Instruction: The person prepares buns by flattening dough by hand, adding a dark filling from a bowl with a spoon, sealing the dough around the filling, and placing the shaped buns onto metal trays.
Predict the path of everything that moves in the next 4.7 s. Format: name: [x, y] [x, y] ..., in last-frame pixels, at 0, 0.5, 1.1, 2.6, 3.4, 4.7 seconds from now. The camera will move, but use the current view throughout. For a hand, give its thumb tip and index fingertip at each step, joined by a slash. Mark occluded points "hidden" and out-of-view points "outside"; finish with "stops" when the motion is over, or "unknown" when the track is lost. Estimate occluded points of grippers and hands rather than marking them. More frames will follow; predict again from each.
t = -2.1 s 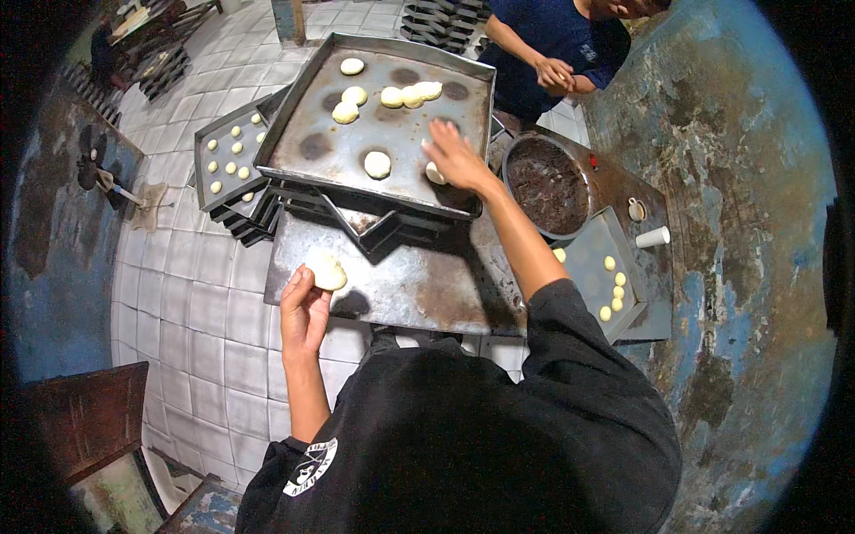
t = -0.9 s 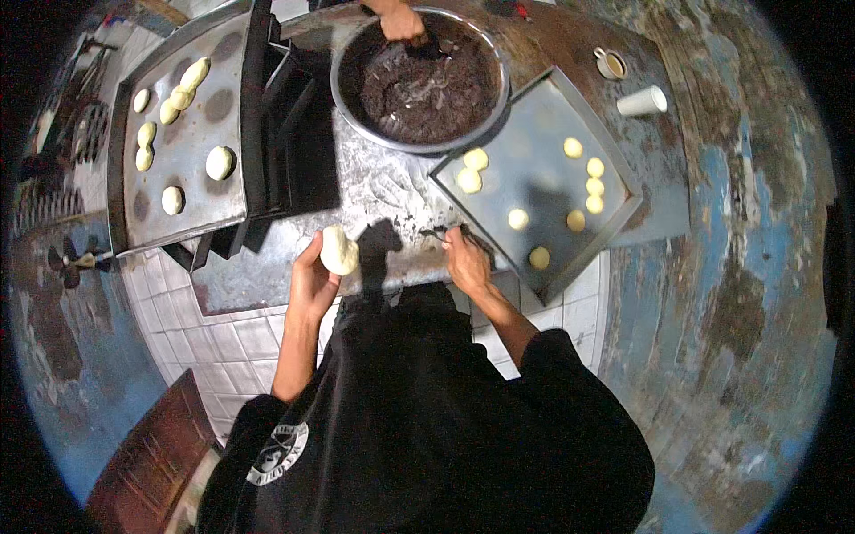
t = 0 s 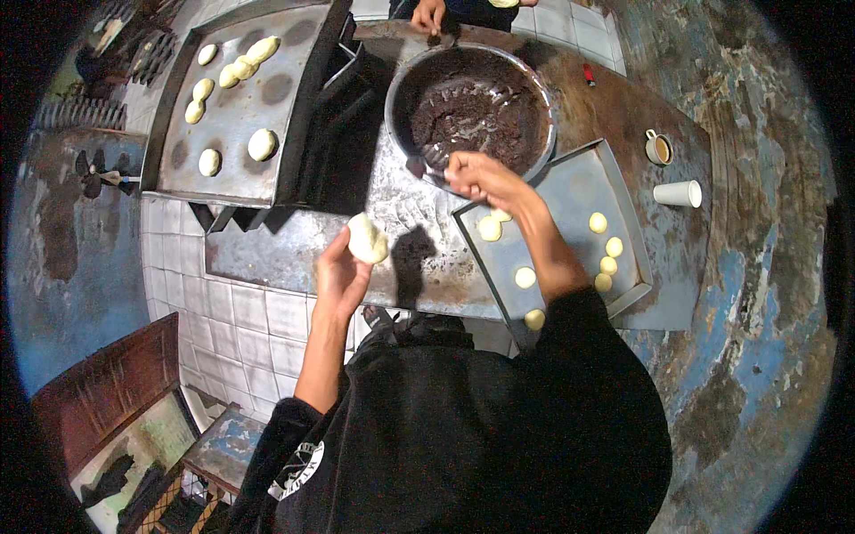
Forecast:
metal spoon: [427, 170] [454, 280] hidden hidden hidden hidden
pale dough piece: [366, 239] [403, 234] [393, 256] [336, 311] [244, 271] [176, 158]
left hand: [341, 227]/[362, 220] [368, 212]/[393, 206] [380, 249]/[393, 235] [311, 310]/[325, 288] [221, 253]/[239, 257] [152, 250]/[155, 244]
right hand: [447, 180]/[455, 180] [453, 272]/[456, 278] [393, 272]/[395, 231] [341, 327]/[343, 311] [252, 274]/[247, 257] [206, 108]/[203, 99]

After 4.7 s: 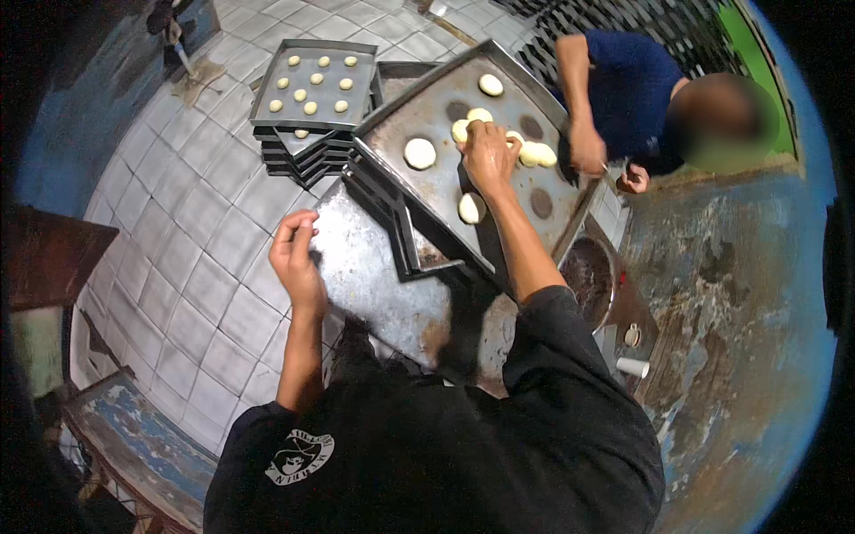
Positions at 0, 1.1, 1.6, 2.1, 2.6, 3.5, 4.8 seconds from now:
metal spoon: hidden [500, 364] [525, 370] [549, 292] [568, 335] hidden hidden
pale dough piece: [462, 131] [500, 372] [484, 369] [476, 365] [525, 348] [544, 367] [522, 308]
left hand: [304, 220]/[311, 215] [508, 350]/[503, 356] [481, 341]/[486, 350] [466, 344]/[476, 349] [519, 328]/[528, 331] [545, 348]/[545, 348] [519, 292]/[527, 299]
right hand: [463, 139]/[471, 130] [495, 380]/[502, 373] [523, 374]/[528, 370] [540, 305]/[543, 299] [573, 347]/[575, 343] [554, 374]/[545, 350] [520, 307]/[536, 293]

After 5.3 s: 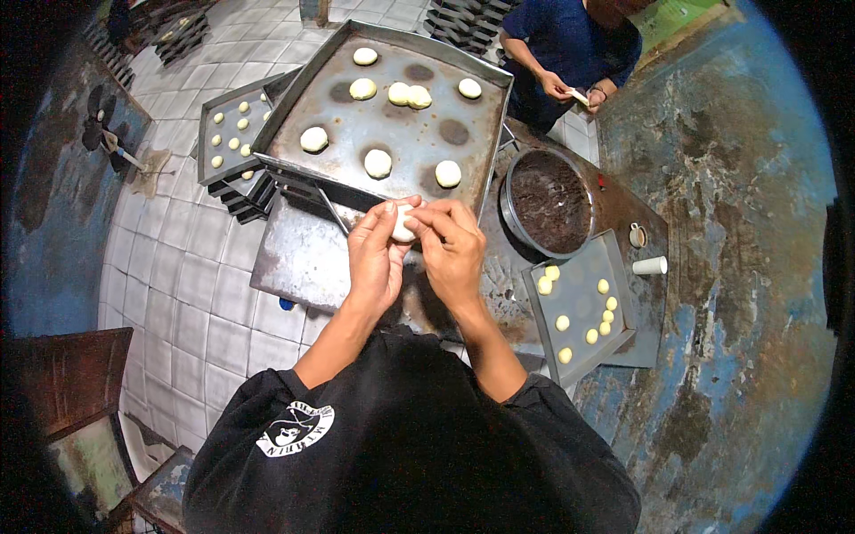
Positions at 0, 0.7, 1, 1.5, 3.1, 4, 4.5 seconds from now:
pale dough piece: [403, 223] [406, 212] [441, 143] hidden [460, 130] stops
pale dough piece: [418, 96] [418, 96] [418, 96] [418, 96] [365, 279] [470, 306] [444, 321]
pale dough piece: [399, 93] [399, 93] [399, 93] [399, 93] [403, 110] [473, 127] hidden
left hand: [386, 205]/[401, 202] [395, 180]/[425, 191] [391, 155]/[404, 149] [289, 161]/[297, 162] [394, 282]/[386, 264] [499, 287]/[506, 292] [448, 302]/[460, 303]
right hand: [414, 226]/[419, 205] [417, 199]/[430, 180] [437, 159]/[442, 143] [443, 107]/[466, 90] [416, 95]/[428, 91] [507, 295]/[496, 295] [525, 291]/[530, 286]

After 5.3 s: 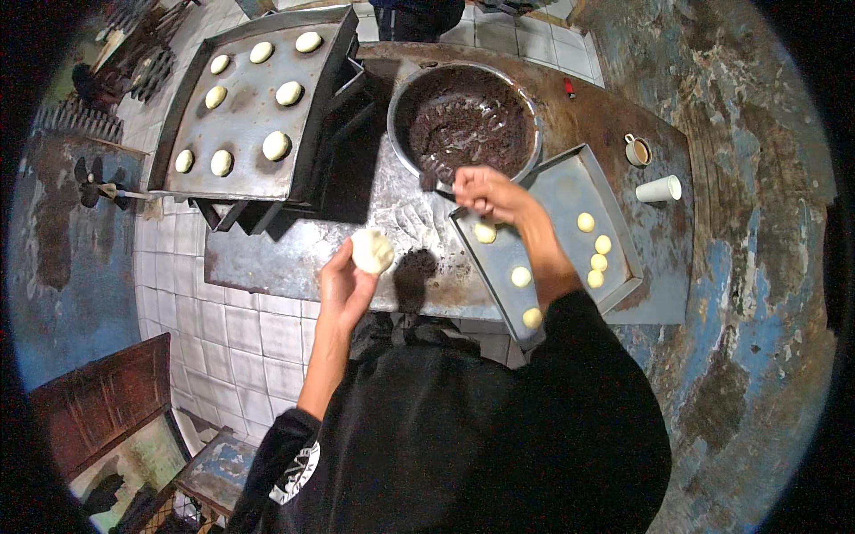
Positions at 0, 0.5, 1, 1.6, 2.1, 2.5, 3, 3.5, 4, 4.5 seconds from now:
metal spoon: [440, 187] [443, 267] [431, 267] hidden hidden hidden hidden hidden [429, 260] [429, 260]
pale dough piece: [371, 251] [392, 222] [365, 226] [339, 227] [298, 233] [319, 228] [332, 254] [302, 246] [278, 145] [269, 88]
left hand: [343, 240]/[366, 232] [355, 210]/[380, 206] [319, 214]/[344, 212] [303, 256]/[307, 224] [244, 256]/[258, 232] [277, 230]/[289, 222] [299, 266]/[314, 247] [266, 238]/[284, 233] [181, 207]/[218, 204] [163, 237]/[168, 227]
right hand: [454, 193]/[462, 193] [437, 266]/[441, 269] [430, 272]/[431, 271] [318, 253]/[316, 223] [266, 253]/[276, 239] [297, 264]/[285, 245] [328, 292]/[321, 269] [285, 262]/[287, 250] [213, 225]/[217, 204] [248, 94]/[263, 71]

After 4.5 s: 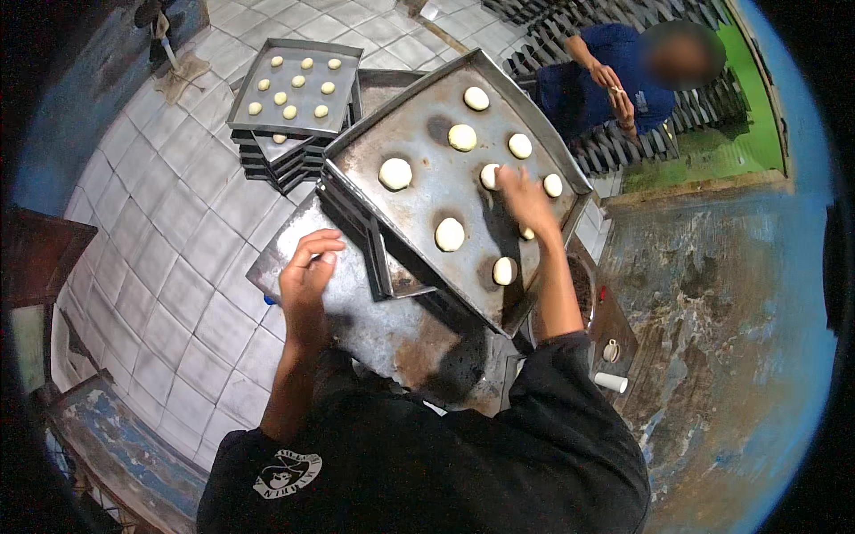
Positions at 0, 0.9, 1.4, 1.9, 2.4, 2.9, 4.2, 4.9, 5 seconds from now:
metal spoon: [481, 382] [481, 382] [481, 382] [490, 381] [526, 301] [543, 330] hidden hidden hidden
pale dough piece: [462, 136] [491, 241] [479, 392] [451, 392] [445, 393] [479, 375] [512, 360] [494, 350] [497, 354]
left hand: [332, 257]/[345, 248] [499, 246]/[493, 232] [511, 382]/[510, 389] [466, 366]/[465, 372] [438, 371]/[448, 374] [483, 360]/[489, 360] [511, 371]/[517, 346] [503, 343]/[511, 337] [507, 349]/[516, 343]
right hand: [494, 179]/[507, 162] [536, 242]/[515, 233] [514, 381]/[492, 377] [492, 388]/[495, 385] [528, 308]/[528, 304] [544, 342]/[545, 343] [528, 382]/[535, 370] [506, 369]/[519, 355] [512, 368]/[524, 357]

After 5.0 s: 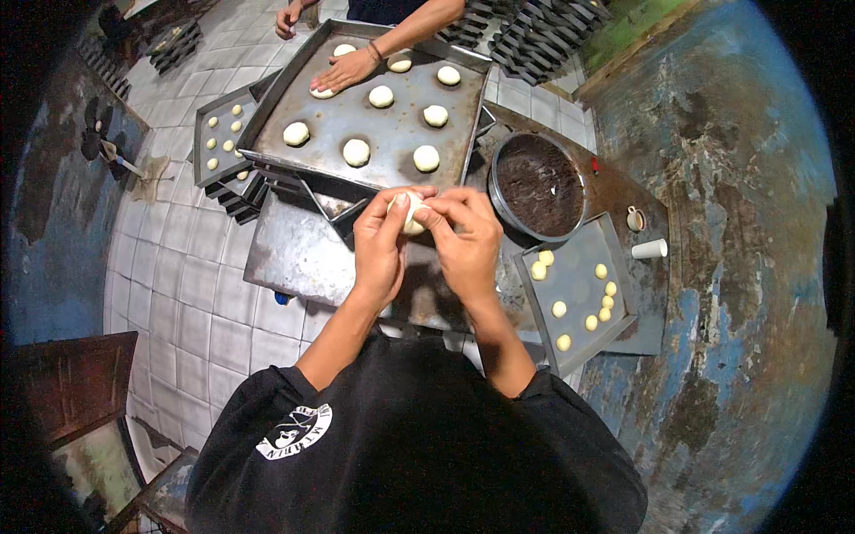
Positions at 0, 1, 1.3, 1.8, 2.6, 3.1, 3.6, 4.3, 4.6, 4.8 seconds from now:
metal spoon: hidden hidden hidden hidden hidden hidden [487, 289] [487, 289] [522, 234] [509, 197]
pale dough piece: [409, 212] [475, 274] [435, 254] [349, 159] [344, 167] stops
pale dough piece: hidden [378, 119] [378, 119] [378, 119] [379, 100] [391, 176] [472, 238] [469, 287] [450, 292] [455, 283]
left hand: [401, 196]/[417, 191] [474, 257]/[483, 255] [421, 236]/[442, 242] [265, 227]/[276, 215] [208, 223]/[213, 218] [349, 168]/[355, 160] [460, 241]/[462, 243] [452, 260]/[457, 268] [422, 266]/[436, 273] [419, 260]/[439, 268]
right hand: [426, 216]/[429, 198] [490, 280]/[492, 269] [438, 259]/[441, 236] [350, 184]/[349, 165] [377, 129]/[369, 116] [408, 174]/[408, 163] [485, 232]/[479, 232] [499, 299]/[502, 296] [528, 238]/[529, 237] [517, 202]/[517, 199]

